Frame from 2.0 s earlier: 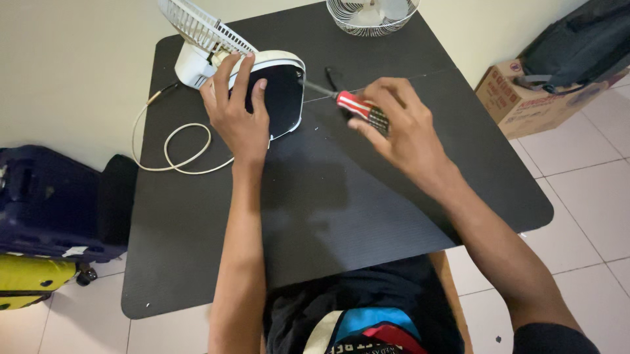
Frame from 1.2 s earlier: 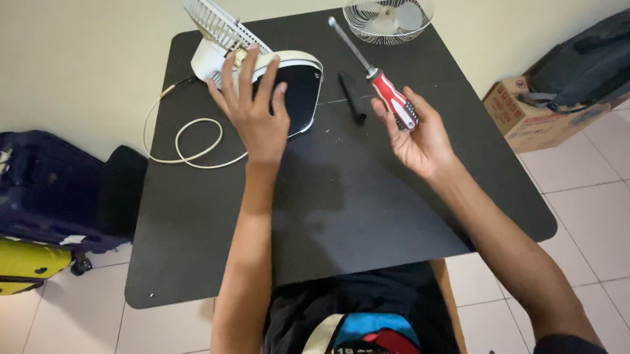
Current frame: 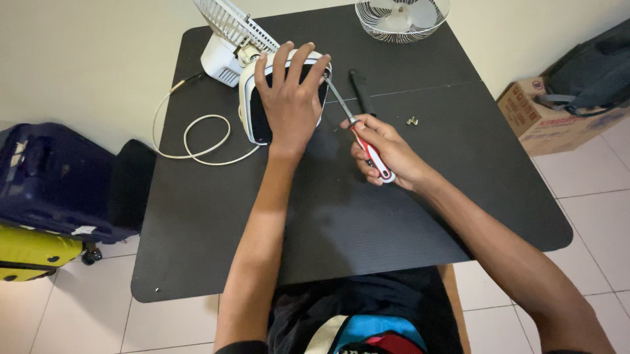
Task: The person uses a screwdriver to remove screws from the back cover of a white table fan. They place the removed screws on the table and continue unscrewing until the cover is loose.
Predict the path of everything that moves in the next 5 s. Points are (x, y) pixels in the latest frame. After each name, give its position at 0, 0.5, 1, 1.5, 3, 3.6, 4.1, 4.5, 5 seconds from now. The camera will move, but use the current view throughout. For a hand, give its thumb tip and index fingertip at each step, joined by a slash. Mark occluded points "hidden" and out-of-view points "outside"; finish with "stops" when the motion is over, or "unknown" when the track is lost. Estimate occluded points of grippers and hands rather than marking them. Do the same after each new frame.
left hand: (317, 77)/(325, 60) (313, 82)/(327, 70) (316, 79)/(323, 72) (322, 79)/(324, 72) (322, 79)/(326, 72) stops
right hand: (360, 123)/(342, 127) (371, 116)/(341, 121) (369, 120)/(353, 117) (371, 121)/(352, 128) (360, 125)/(347, 133) (364, 127)/(348, 129) (361, 120)/(355, 125) (369, 122)/(356, 119) (363, 123)/(354, 121)

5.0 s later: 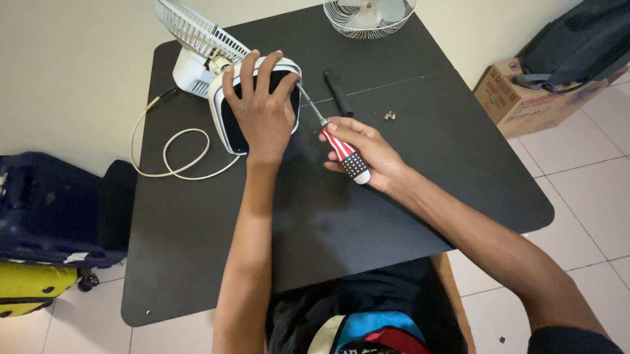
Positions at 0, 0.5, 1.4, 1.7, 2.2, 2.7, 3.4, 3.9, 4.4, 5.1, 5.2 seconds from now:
left hand: (288, 88)/(295, 79) (298, 99)/(307, 92) (290, 91)/(298, 77) (289, 94)/(292, 80) (283, 102)/(286, 91) (279, 100)/(282, 93) stops
right hand: (335, 124)/(327, 123) (335, 123)/(325, 122) (341, 124)/(330, 142) (335, 123)/(327, 141) (341, 125)/(314, 133) (345, 114)/(330, 129) (334, 124)/(328, 123) (341, 120)/(325, 125) (344, 122)/(322, 123) (330, 125)/(318, 131) (334, 123)/(322, 128)

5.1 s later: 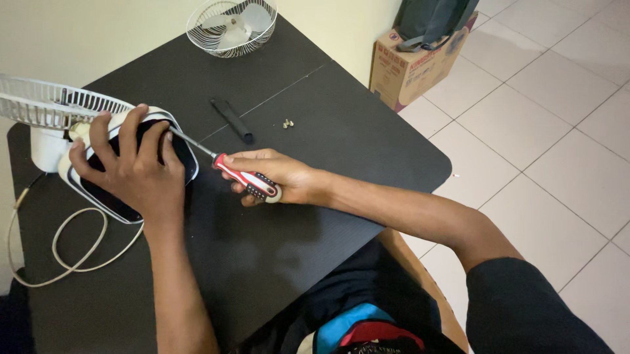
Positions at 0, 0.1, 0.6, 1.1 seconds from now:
right hand: (228, 159)/(219, 168) (230, 156)/(221, 164) (240, 153)/(225, 158) (238, 144)/(227, 150)

